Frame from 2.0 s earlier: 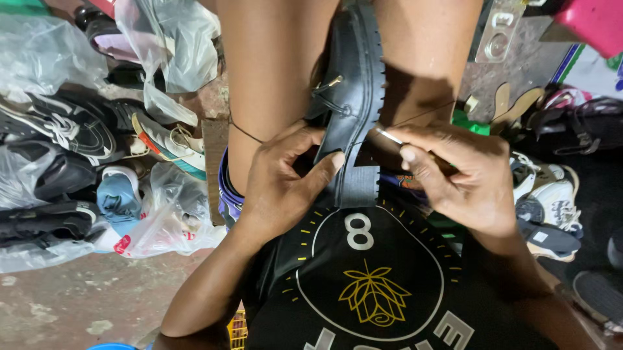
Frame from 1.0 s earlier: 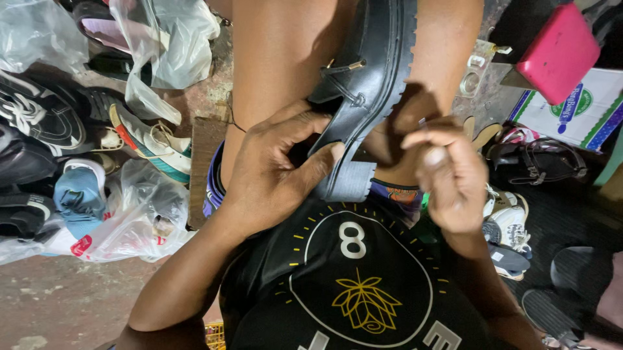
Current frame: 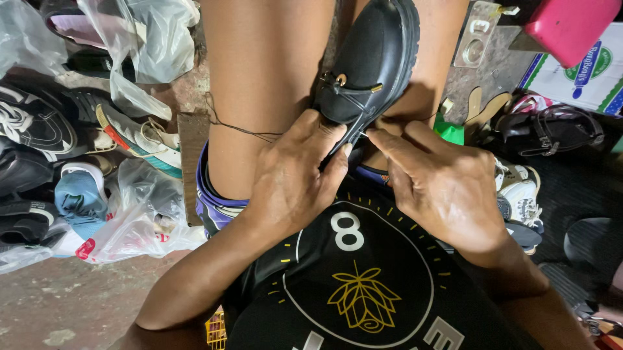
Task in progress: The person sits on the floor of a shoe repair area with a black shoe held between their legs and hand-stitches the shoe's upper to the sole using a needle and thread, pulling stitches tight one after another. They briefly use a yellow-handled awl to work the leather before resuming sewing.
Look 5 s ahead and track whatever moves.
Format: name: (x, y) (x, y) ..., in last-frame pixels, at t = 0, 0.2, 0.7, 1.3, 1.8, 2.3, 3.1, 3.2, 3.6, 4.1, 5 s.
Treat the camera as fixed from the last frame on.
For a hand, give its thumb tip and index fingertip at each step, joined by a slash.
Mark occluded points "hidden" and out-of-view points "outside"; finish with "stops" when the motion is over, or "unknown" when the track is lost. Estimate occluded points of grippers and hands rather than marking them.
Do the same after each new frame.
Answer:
black leather loafer: (364, 86) (357, 82) (358, 87) (382, 96) (360, 98) (355, 101) (360, 102) (358, 97) (359, 96) (359, 93) (367, 94)
yellow-handled stitching awl: (370, 137) (369, 137) (365, 135) (417, 129) (382, 137) (370, 139) (371, 138) (378, 136) (417, 132) hidden hidden
black sewing thread: (243, 130) (243, 130) (243, 130) (244, 135) (244, 132) (247, 130) (251, 131) (252, 129) (249, 126) (275, 131) (339, 141)
left hand: (344, 149)/(347, 119) (339, 145)/(342, 114) (325, 152)/(324, 135) (328, 169)/(326, 139) (328, 150)/(329, 148) (335, 145)/(329, 140) (337, 142)/(333, 138) (340, 142)/(336, 134) (340, 151)/(334, 141) (372, 164)/(381, 146) (333, 151)/(351, 113)
right hand: (399, 157)/(376, 127) (393, 134)/(367, 122) (370, 133)/(369, 124) (409, 134)/(404, 122) (386, 139)/(382, 129) (375, 143)/(375, 134) (368, 147)/(388, 142) (370, 144)/(399, 142) (417, 136)/(445, 146) (381, 171)/(412, 166) (433, 134)/(441, 121)

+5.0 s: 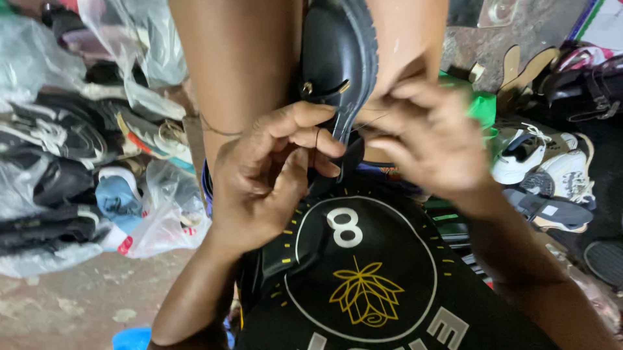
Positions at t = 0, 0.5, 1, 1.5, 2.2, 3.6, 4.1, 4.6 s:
yellow-handled stitching awl: hidden hidden hidden hidden hidden (410, 139) (376, 146) (382, 139)
black sewing thread: (316, 138) (250, 128) (250, 132) (244, 133) (243, 135) (247, 127) (243, 127) (242, 128)
left hand: (308, 151)/(322, 110) (379, 177)/(374, 95) (385, 175)/(370, 98) (387, 181)/(361, 106) (392, 186)/(361, 103) (311, 147)/(311, 124) (317, 146)/(299, 150) (314, 155)/(297, 153)
right hand: (434, 115)/(440, 101) (367, 147)/(373, 141) (575, 241)/(568, 214) (366, 168)/(360, 140) (388, 108)/(387, 111) (416, 120)/(428, 99) (376, 133)/(390, 115) (383, 127)/(396, 115)

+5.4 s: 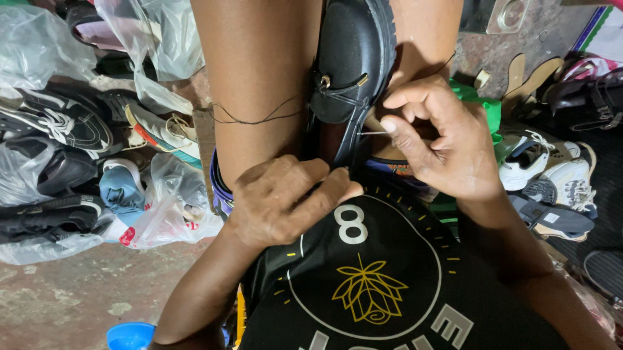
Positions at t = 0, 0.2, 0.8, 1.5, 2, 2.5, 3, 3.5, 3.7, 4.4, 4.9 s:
black leather loafer: (350, 89) (350, 90) (352, 84) (355, 81) (350, 92) (353, 92) (355, 75) (352, 80) (348, 90) (347, 97) (352, 92)
yellow-handled stitching awl: (387, 132) (423, 143) (393, 141) (395, 135) (387, 133) (447, 117) (459, 107) (471, 97) (476, 93) (371, 145) (370, 141)
black sewing thread: (259, 120) (255, 120) (246, 122) (242, 137) (239, 132) (246, 124) (238, 128) (255, 125) (254, 125) (245, 129) (245, 129)
left hand: (355, 187)/(344, 175) (334, 170)/(333, 148) (319, 146)/(299, 156) (308, 147)/(303, 136) (316, 137)/(303, 151) (333, 141)/(320, 138) (329, 146)/(315, 156) (354, 151)/(339, 118) (340, 147)/(333, 124) (329, 148)/(333, 123) (337, 146)/(342, 121)
right hand: (389, 119)/(396, 102) (439, 126)/(416, 106) (335, 166)/(373, 105) (345, 159)/(377, 99) (368, 154)/(390, 108) (407, 120)/(411, 129) (333, 112)/(355, 120) (376, 103)/(384, 111) (512, 61)/(468, 62) (386, 152)/(363, 133) (391, 153)/(369, 133)

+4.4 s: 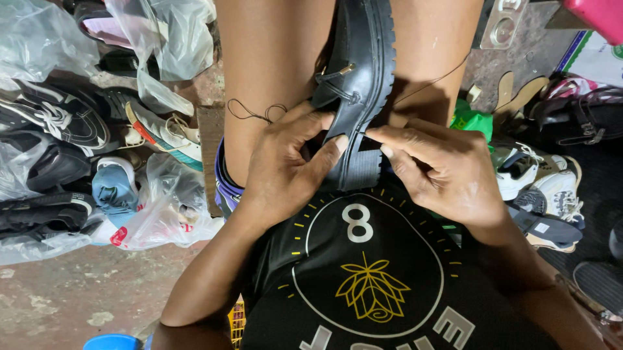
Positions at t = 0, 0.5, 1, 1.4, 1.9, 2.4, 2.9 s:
yellow-handled stitching awl: (382, 142) (380, 139) (386, 137) (391, 135) (397, 132) (408, 129) (403, 131)
black sewing thread: (259, 116) (259, 116) (259, 116) (259, 116) (274, 119) (244, 104) (443, 77)
left hand: (342, 142)/(347, 118) (350, 140)/(355, 116) (348, 145)/(351, 113) (343, 147)/(346, 124) (253, 127)/(246, 121) (319, 166)/(306, 167) (329, 149)/(339, 124)
right hand: (396, 149)/(376, 129) (400, 151)/(379, 131) (394, 154)/(375, 132) (377, 139)/(377, 134) (391, 137)/(386, 125) (394, 138)/(383, 123) (388, 139)/(378, 128)

